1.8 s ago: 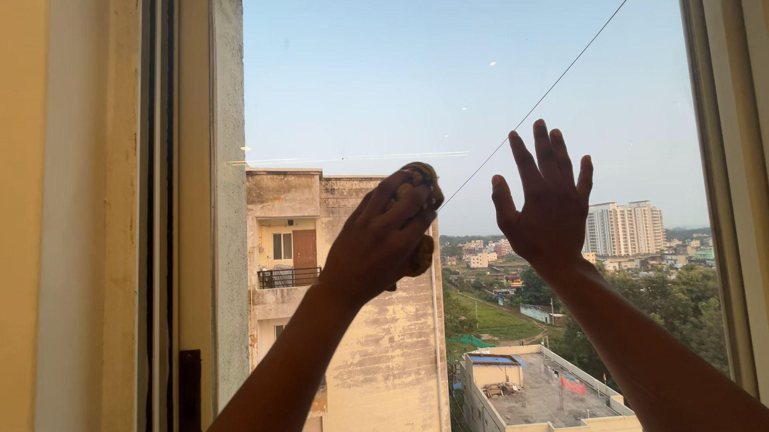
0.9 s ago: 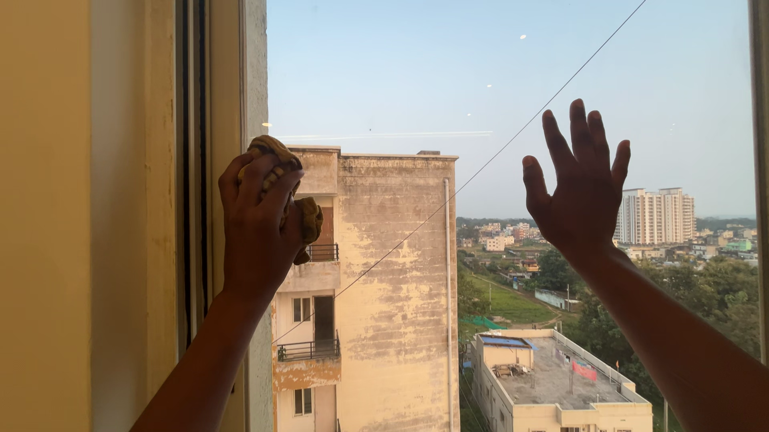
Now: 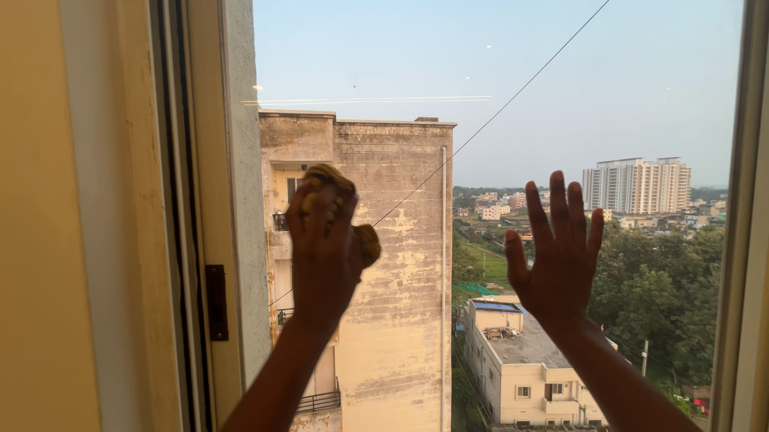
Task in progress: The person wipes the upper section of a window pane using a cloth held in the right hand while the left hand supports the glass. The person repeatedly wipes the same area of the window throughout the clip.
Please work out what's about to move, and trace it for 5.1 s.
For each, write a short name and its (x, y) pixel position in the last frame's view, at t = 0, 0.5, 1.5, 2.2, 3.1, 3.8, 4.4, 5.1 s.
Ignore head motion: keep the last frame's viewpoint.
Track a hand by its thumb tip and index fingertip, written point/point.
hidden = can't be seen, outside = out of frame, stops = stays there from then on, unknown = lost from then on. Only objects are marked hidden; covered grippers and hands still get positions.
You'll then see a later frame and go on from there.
yellow checked cloth: (339, 216) (466, 238) (357, 218) (415, 181) (456, 96) (458, 21) (475, 7) (558, 8)
left hand: (354, 232)/(356, 193) (471, 268)/(489, 229) (373, 229)/(374, 188) (422, 186)/(436, 150) (482, 93)/(494, 53) (487, 3)/outside outside outside
right hand: (511, 232)/(531, 186) (513, 254)/(536, 208) (516, 261)/(539, 213) (508, 200)/(509, 160) (517, 77)/(540, 24) (543, 33)/outside outside outside

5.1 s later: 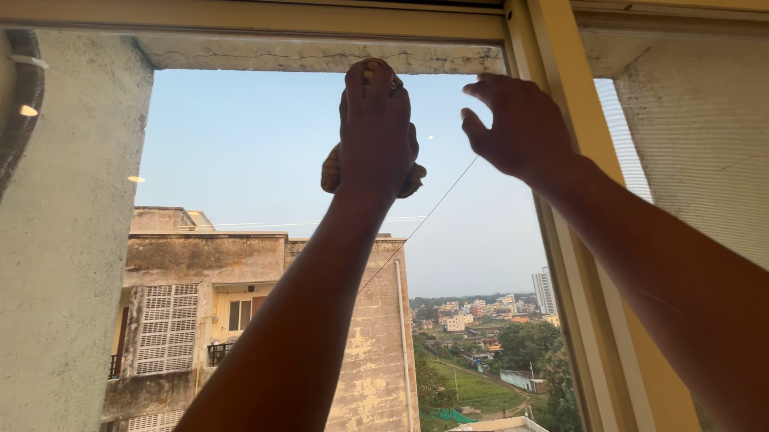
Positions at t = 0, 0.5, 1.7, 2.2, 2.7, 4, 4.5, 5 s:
yellow checked cloth: (374, 134) (403, 151) (307, 137) (225, 131) (166, 135) (221, 193) (228, 239) (234, 256)
left hand: (401, 122)/(396, 101) (428, 143)/(427, 124) (330, 130)/(328, 97) (242, 119)/(236, 89) (178, 123)/(176, 94) (240, 180)/(229, 143) (249, 229)/(238, 188) (257, 242)/(245, 200)
right hand: (465, 116)/(471, 89) (459, 149)/(462, 118) (342, 139)/(351, 99) (289, 140)/(298, 98) (251, 139)/(258, 99) (369, 177)/(387, 131) (351, 218)/(371, 166) (331, 241)/(344, 187)

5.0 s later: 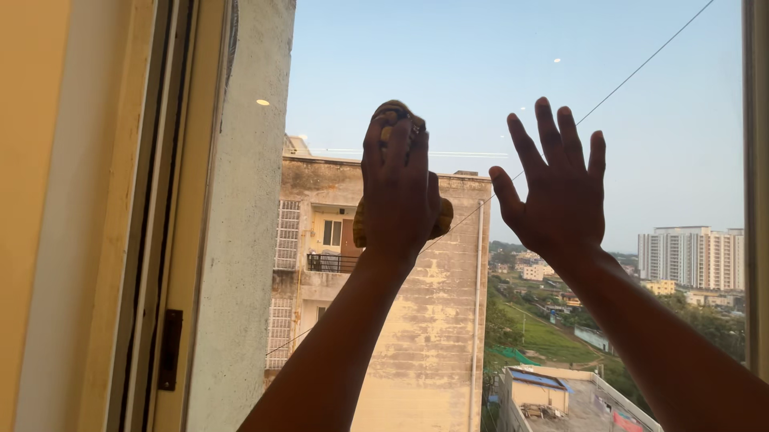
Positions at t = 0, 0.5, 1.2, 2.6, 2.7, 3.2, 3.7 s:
yellow checked cloth: (400, 178) (436, 189) (384, 182) (411, 191) (430, 191) (457, 199) (390, 184)
left hand: (420, 167)/(418, 124) (452, 185)/(472, 149) (391, 186)/(407, 150) (427, 186)/(430, 142) (446, 188)/(452, 150) (471, 191)/(492, 161) (393, 180)/(422, 148)

